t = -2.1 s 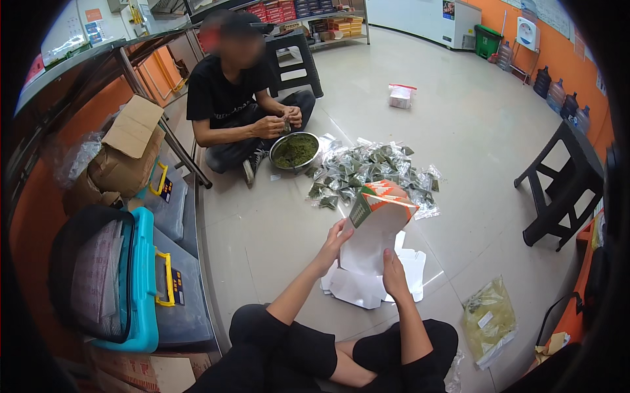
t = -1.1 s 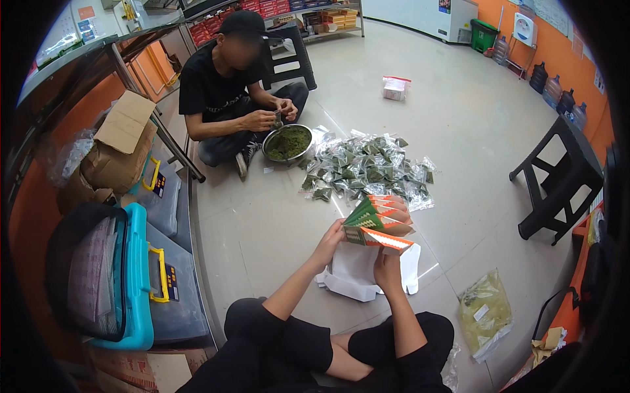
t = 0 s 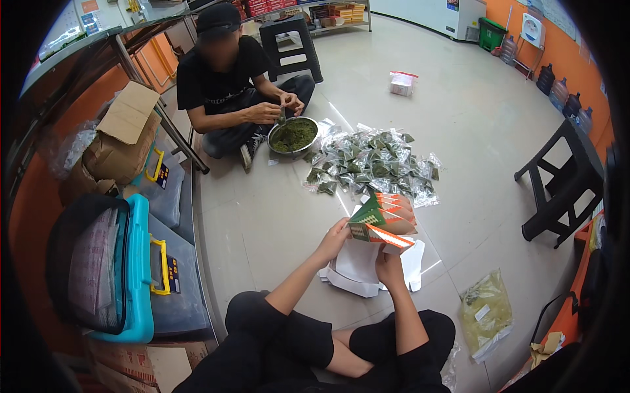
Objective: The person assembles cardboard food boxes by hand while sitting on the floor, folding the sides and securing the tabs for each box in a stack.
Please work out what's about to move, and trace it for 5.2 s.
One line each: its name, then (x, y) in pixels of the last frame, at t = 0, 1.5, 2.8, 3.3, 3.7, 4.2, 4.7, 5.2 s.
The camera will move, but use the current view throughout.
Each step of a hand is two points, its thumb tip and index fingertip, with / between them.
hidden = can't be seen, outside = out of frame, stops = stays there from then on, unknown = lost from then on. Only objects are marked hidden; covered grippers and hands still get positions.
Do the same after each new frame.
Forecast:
nested stack of folded orange-green food boxes: (372, 236) (53, 234) (252, 226) stops
printed cardboard box blank with white inside: (374, 277) (374, 277) (364, 251) (367, 248) (365, 249) (357, 253) (363, 239) (370, 246)
left hand: (350, 229)/(358, 222) (183, 182)/(164, 169) (344, 263)/(325, 243) (356, 273)/(348, 248) (350, 256)/(351, 246) (354, 280)/(356, 274) (347, 273)/(351, 273) (347, 278)/(346, 266)
right hand: (382, 248)/(380, 243) (379, 238)/(382, 227) (374, 269)/(387, 267) (369, 270)/(381, 261) (378, 252)/(386, 247) (371, 271)/(379, 265) (371, 274)/(381, 265) (399, 262)/(404, 261)

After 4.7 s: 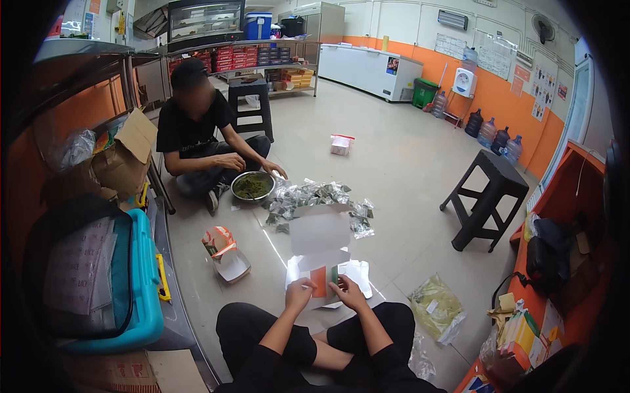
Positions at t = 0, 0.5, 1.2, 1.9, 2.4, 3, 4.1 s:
printed cardboard box blank with white inside: (321, 257) (327, 262) (339, 269) (352, 253) (345, 247) (344, 245) (340, 244)
left hand: (311, 287)/(314, 287) (312, 291)/(310, 281) (323, 267)/(330, 257) (337, 257)/(341, 248) (331, 254)/(330, 249) (333, 256)/(333, 253) (328, 260)/(330, 256)
right hand: (331, 285)/(337, 280) (351, 272)/(355, 273) (352, 259)/(352, 252) (360, 244)/(355, 242) (347, 250)/(350, 247) (341, 257)/(343, 257) (338, 262)/(341, 261)

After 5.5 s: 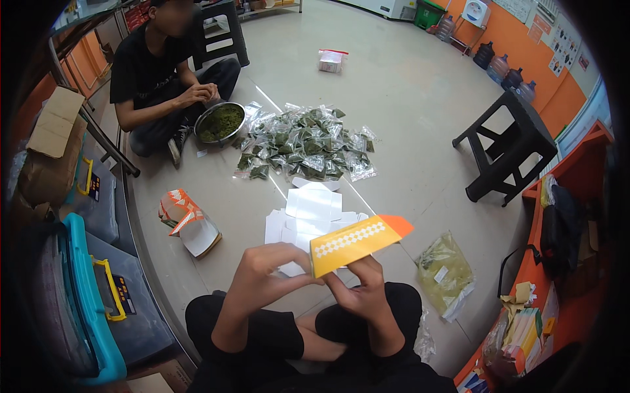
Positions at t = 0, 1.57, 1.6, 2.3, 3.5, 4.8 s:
printed cardboard box blank with white inside: (340, 253) (315, 187) (315, 187) (317, 191) (326, 194) (326, 194)
left hand: (315, 278)/(308, 266) (288, 215)/(297, 215) (288, 215)/(297, 214) (297, 222)/(299, 216) (303, 230)/(303, 224) (313, 239)/(307, 236)
right hand: (324, 271)/(326, 252) (304, 243)/(310, 237) (305, 242)/(310, 238) (319, 233)/(323, 234) (312, 235)/(311, 238) (312, 242)/(312, 231)

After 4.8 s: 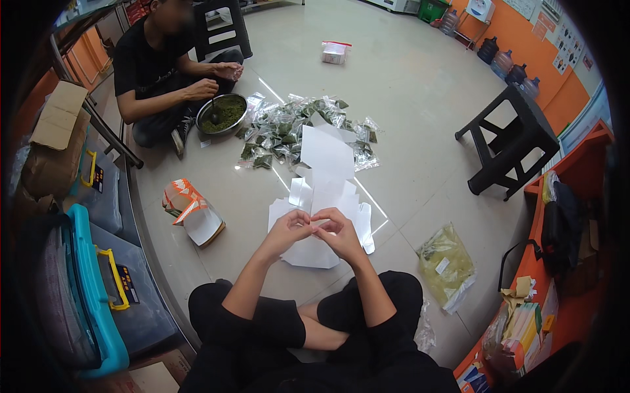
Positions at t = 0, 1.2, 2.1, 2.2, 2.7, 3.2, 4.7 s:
printed cardboard box blank with white inside: (327, 182) (290, 201) (294, 205) (295, 206) (292, 208) (290, 212) (341, 223)
left hand: (314, 226)/(308, 224) (308, 212)/(302, 208) (314, 215)/(313, 210) (315, 214)/(313, 209) (313, 219)/(314, 212) (309, 221)/(302, 203) (309, 222)/(315, 212)
right hand: (313, 229)/(313, 219) (328, 211)/(331, 213) (320, 215)/(324, 217) (322, 215)/(326, 217) (321, 217)/(325, 220) (320, 219)/(323, 221) (333, 211)/(326, 217)

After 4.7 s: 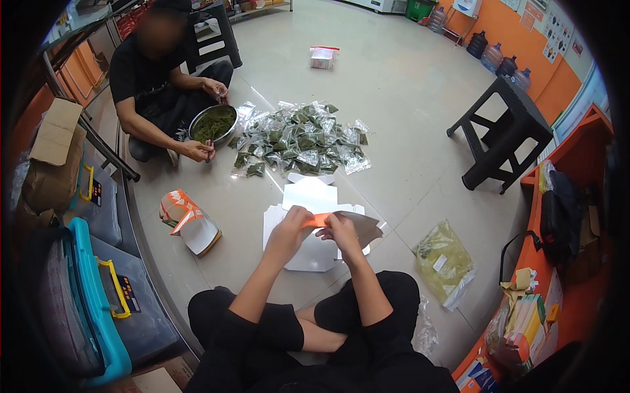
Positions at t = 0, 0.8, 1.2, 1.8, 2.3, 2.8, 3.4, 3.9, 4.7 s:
printed cardboard box blank with white inside: (337, 226) (339, 219) (342, 220) (328, 219) (326, 221) (325, 222) (326, 224) (318, 232) (298, 221)
left hand: (305, 226)/(310, 217) (302, 221)/(300, 218) (303, 220)/(301, 218) (283, 216)/(283, 219) (283, 215)/(282, 218) (280, 216)/(279, 219) (281, 225)/(282, 226) (285, 231)/(285, 216) (277, 225)/(274, 218)
right hand: (329, 214)/(322, 221) (314, 223)/(315, 217) (317, 224)/(317, 217) (292, 231)/(292, 223) (289, 232)/(289, 223) (291, 233)/(292, 224) (292, 233)/(293, 224) (288, 232)/(289, 223) (329, 208)/(336, 195)

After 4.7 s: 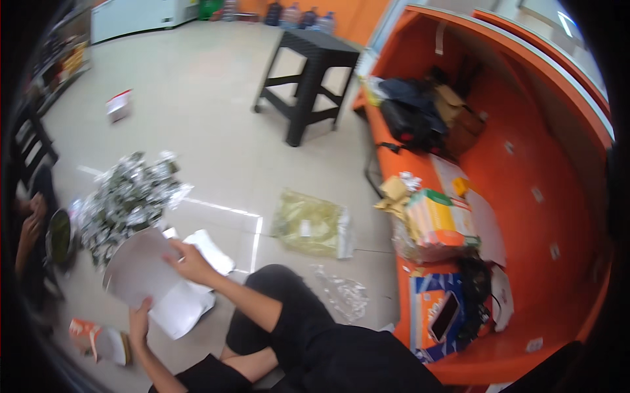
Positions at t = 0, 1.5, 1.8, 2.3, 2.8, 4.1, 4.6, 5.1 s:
printed cardboard box blank with white inside: (157, 283) (173, 305) (169, 308) (153, 306) (154, 309) (155, 306) (152, 301) (159, 309)
left hand: (148, 297)/(144, 291) (131, 282)/(112, 295) (154, 286)/(133, 285) (138, 286)/(134, 284) (153, 283)/(151, 281) (158, 284)/(156, 281) stops
right hand: (167, 257)/(167, 240) (170, 293)/(174, 289) (167, 297)/(172, 287) (159, 281)/(157, 274) (160, 275)/(158, 270) (160, 276)/(164, 275) stops

